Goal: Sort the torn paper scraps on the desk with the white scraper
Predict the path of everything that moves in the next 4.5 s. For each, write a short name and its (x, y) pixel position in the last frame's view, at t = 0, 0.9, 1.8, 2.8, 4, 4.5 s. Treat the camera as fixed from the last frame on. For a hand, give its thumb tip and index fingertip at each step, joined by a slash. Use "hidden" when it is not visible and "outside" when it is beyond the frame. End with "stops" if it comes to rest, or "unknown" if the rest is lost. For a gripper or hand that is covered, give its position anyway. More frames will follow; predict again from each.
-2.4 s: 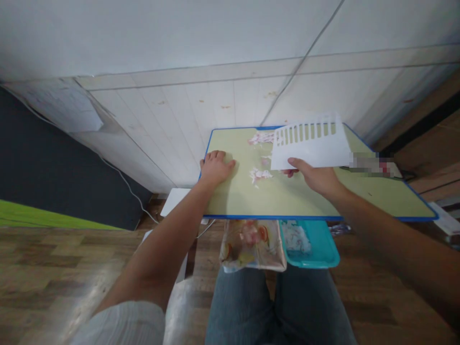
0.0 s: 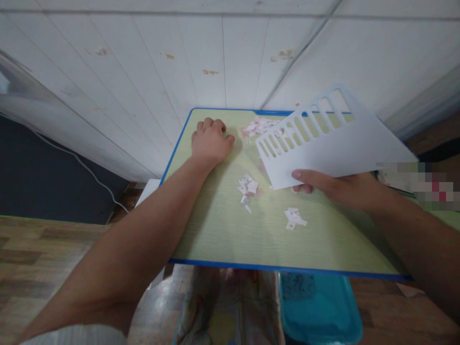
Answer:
white slotted plastic scraper: (334, 143) (346, 134) (336, 135) (342, 135) (338, 134) (352, 122)
right hand: (290, 173)/(311, 191) (304, 170)/(327, 183) (301, 170)/(318, 185) (301, 173)/(320, 184) (313, 167)/(320, 158) (318, 160)/(330, 155)

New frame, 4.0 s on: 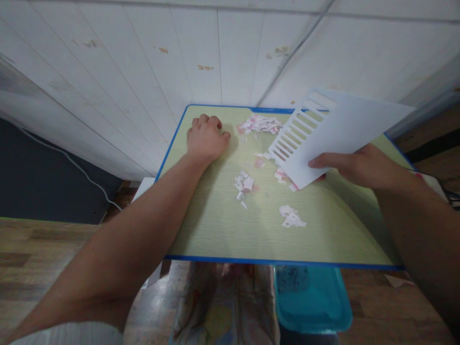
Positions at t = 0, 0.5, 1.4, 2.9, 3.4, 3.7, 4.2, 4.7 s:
white slotted plastic scraper: (331, 131) (344, 120) (326, 137) hidden (317, 148) (326, 136) (340, 127) (349, 121)
right hand: (307, 163)/(314, 155) (312, 157)/(323, 152) (300, 171)/(305, 166) unknown

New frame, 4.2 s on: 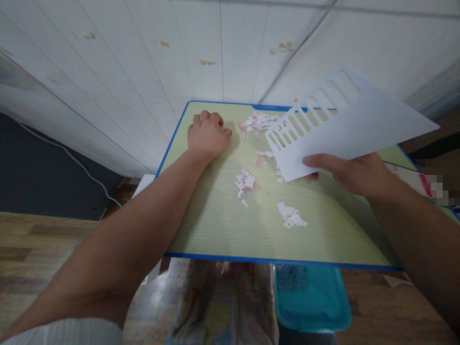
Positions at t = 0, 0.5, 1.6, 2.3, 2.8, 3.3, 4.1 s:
white slotted plastic scraper: (345, 125) (354, 119) (354, 117) (342, 125) (334, 131) (336, 131) (328, 139)
right hand: (301, 161)/(316, 173) (304, 154)/(318, 168) (305, 151)/(318, 169) unknown

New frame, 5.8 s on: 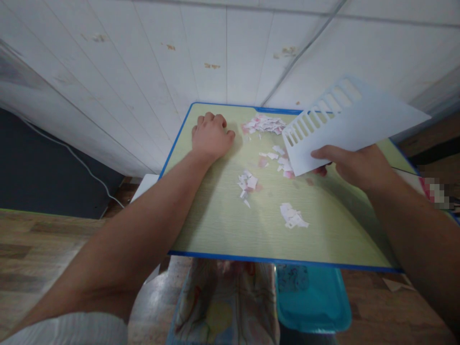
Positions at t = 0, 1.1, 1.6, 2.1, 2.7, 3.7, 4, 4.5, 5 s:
white slotted plastic scraper: (349, 122) (361, 117) (336, 135) (351, 126) (355, 146) (392, 301) (405, 293) outside (371, 179)
right hand: (310, 155)/(322, 167) (307, 148)/(318, 168) (292, 166)/(311, 183) (303, 157)/(320, 177) (318, 178)/(328, 161) (372, 303)/(340, 262) (364, 280)/(341, 253) outside/(359, 286) (353, 192)/(348, 193)

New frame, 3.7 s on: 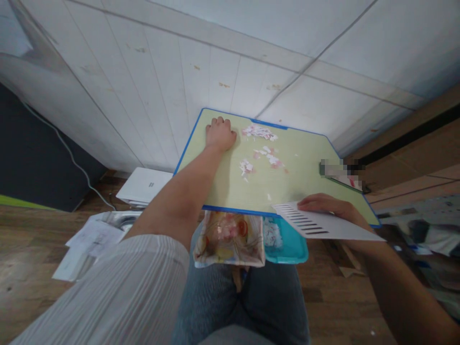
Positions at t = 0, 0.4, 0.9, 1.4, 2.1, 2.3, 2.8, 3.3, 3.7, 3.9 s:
white slotted plastic scraper: (323, 224) (328, 216) (334, 239) (320, 169) (274, 154) (264, 157) (270, 155) (294, 157) (249, 157) (259, 155)
pile of pink and white paper scraps: (270, 157) (270, 157) (270, 157) (270, 157) (254, 163) (238, 171) (248, 167) (256, 164) hidden hidden
small cluster of pink and white paper scraps: (247, 169) (247, 169) (247, 169) (247, 169) (244, 169) (234, 171) (244, 167) (253, 164) hidden hidden
left hand: (231, 132)/(229, 126) (231, 132)/(230, 126) (231, 132)/(229, 126) (229, 131)/(229, 129) (229, 130)/(229, 130) (229, 129)/(229, 131) (229, 130)/(229, 131) (229, 130)/(230, 131) (220, 119)/(221, 120) (219, 118)/(220, 119)
right hand: (314, 226)/(301, 212) (310, 213)/(301, 206) (327, 240)/(309, 222) (311, 177)/(309, 180) (273, 165)/(272, 174) (265, 170)/(263, 176) (264, 169)/(263, 172) (285, 170)/(285, 174) (244, 172)/(242, 176) (253, 169)/(252, 173)

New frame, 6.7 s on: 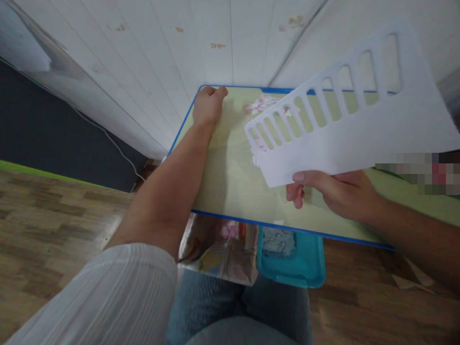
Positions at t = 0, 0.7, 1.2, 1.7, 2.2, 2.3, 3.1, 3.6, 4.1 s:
white slotted plastic scraper: (356, 117) (399, 230) (385, 204) (370, 147) (374, 184) (372, 184) (387, 157) (373, 152) (305, 183)
left hand: (220, 87)/(221, 99) (233, 92)/(231, 96) (234, 93)/(232, 94) (233, 95)/(233, 98) (234, 94)/(232, 97) (232, 95)/(231, 97) (197, 160)/(200, 148) (201, 159)/(200, 146) (208, 157)/(201, 142)
right hand: (289, 174)/(297, 203) (323, 227)/(320, 243) (337, 216)/(340, 226) (314, 166)/(314, 177) (338, 208)/(343, 209) (335, 207)/(340, 210) (339, 167)/(335, 176) (331, 165)/(326, 173) (281, 201)/(281, 202)

